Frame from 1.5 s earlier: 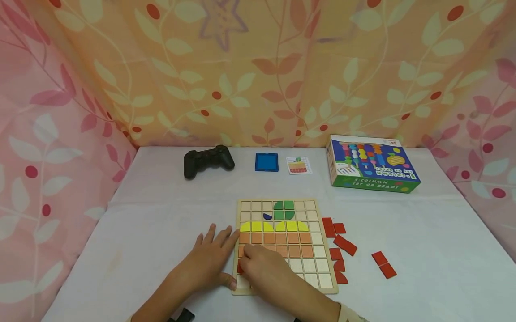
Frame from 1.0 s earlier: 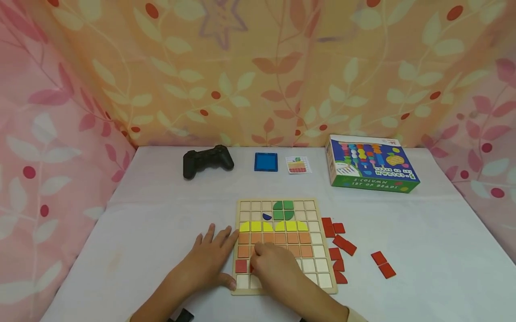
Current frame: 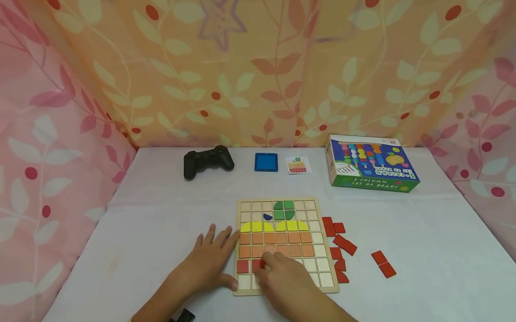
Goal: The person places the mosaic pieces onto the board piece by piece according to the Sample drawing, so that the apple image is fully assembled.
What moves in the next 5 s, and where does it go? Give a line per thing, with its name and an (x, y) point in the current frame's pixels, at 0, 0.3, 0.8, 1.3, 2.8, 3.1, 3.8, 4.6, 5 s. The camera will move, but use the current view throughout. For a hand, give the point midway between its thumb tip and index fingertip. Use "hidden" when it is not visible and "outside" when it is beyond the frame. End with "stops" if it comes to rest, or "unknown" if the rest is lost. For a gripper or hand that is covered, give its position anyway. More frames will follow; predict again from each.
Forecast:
red square tile: (388, 269) (388, 269) (387, 266) (387, 263) (307, 258) (283, 264) (269, 266) stops
red square tile: (379, 258) (379, 258) (379, 258) (375, 259) (363, 248) stops
right hand: (260, 280) (280, 279) (365, 261) (381, 265) (301, 261) (279, 267) (269, 275) (354, 254) (356, 255)

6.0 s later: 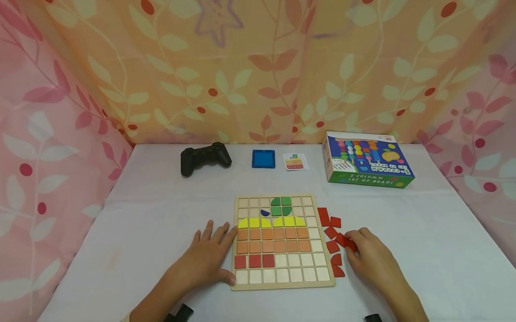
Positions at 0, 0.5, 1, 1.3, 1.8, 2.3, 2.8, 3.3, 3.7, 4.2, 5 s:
red square tile: (351, 243) (347, 241) (311, 245) (276, 258) (278, 259) stops
red square tile: (335, 222) (335, 222) (335, 222) (335, 222) (335, 222) (336, 221) (336, 221) (337, 226) (295, 256) (294, 260) (294, 260)
right hand: (345, 247) (341, 244) (304, 249) (272, 262) (275, 265) (317, 240) (334, 228) (335, 229) (296, 255) (297, 262) (339, 248)

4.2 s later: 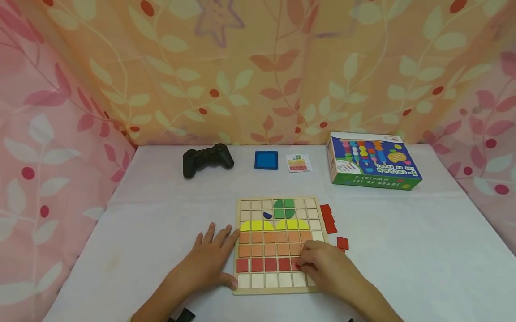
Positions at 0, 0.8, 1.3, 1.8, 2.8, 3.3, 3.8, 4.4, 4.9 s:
red square tile: (343, 243) (346, 245) (343, 242) (340, 244) (336, 245) (335, 250) (335, 249) (333, 245) (309, 263)
right hand: (300, 267) (343, 252) (341, 243) (338, 245) (334, 245) (333, 248) (335, 249) (333, 246) (306, 266)

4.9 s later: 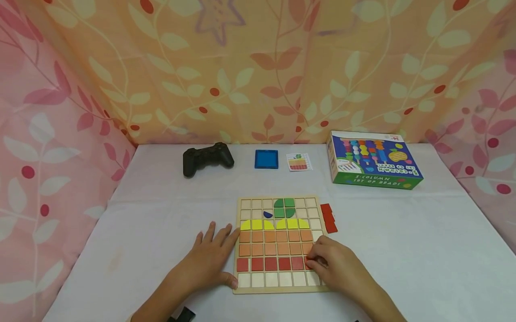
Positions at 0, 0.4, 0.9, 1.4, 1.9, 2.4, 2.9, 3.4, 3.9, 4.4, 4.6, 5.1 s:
red quarter-circle tile: (350, 272) (352, 273) (354, 274) (360, 268) (343, 268) (333, 266) (298, 269) (255, 273) (246, 274) (244, 281) stops
right hand: (306, 266) (329, 267) (343, 280) (348, 272) (330, 273) (327, 270) (295, 274) (250, 281) (241, 281) (241, 290) stops

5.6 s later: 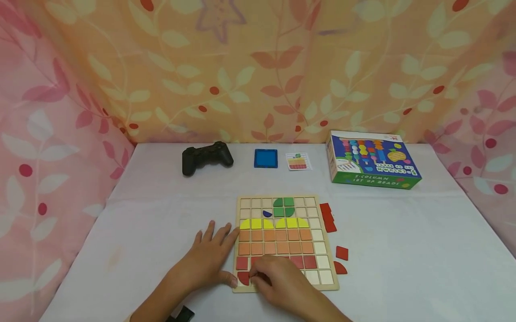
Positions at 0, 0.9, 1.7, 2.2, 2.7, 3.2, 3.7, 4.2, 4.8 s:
red square tile: (331, 226) (331, 226) (331, 225) (331, 226) (294, 247) (257, 275) (256, 279) stops
red square tile: (325, 207) (325, 207) (325, 207) (325, 207) (325, 207) (325, 207) (325, 207) (326, 211) (327, 220)
right hand: (250, 282) (285, 261) (330, 230) (335, 231) (296, 249) (260, 276) (279, 246) (325, 213) (327, 221)

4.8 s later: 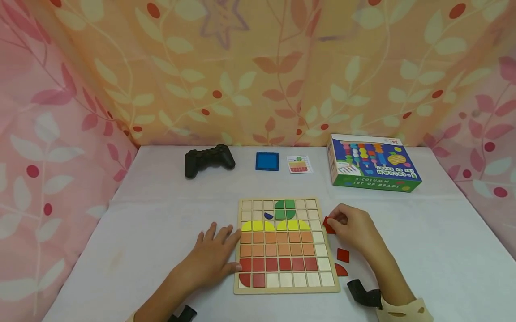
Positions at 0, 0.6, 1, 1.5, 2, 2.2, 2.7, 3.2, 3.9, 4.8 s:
red square tile: (327, 222) (310, 233) (305, 237) (295, 244) (263, 267) (263, 267) (262, 274) (261, 280) (267, 276) (272, 277)
right hand: (327, 223) (310, 233) (305, 236) (294, 245) (263, 269) (261, 270) (262, 274) (256, 285) (257, 286) (277, 261)

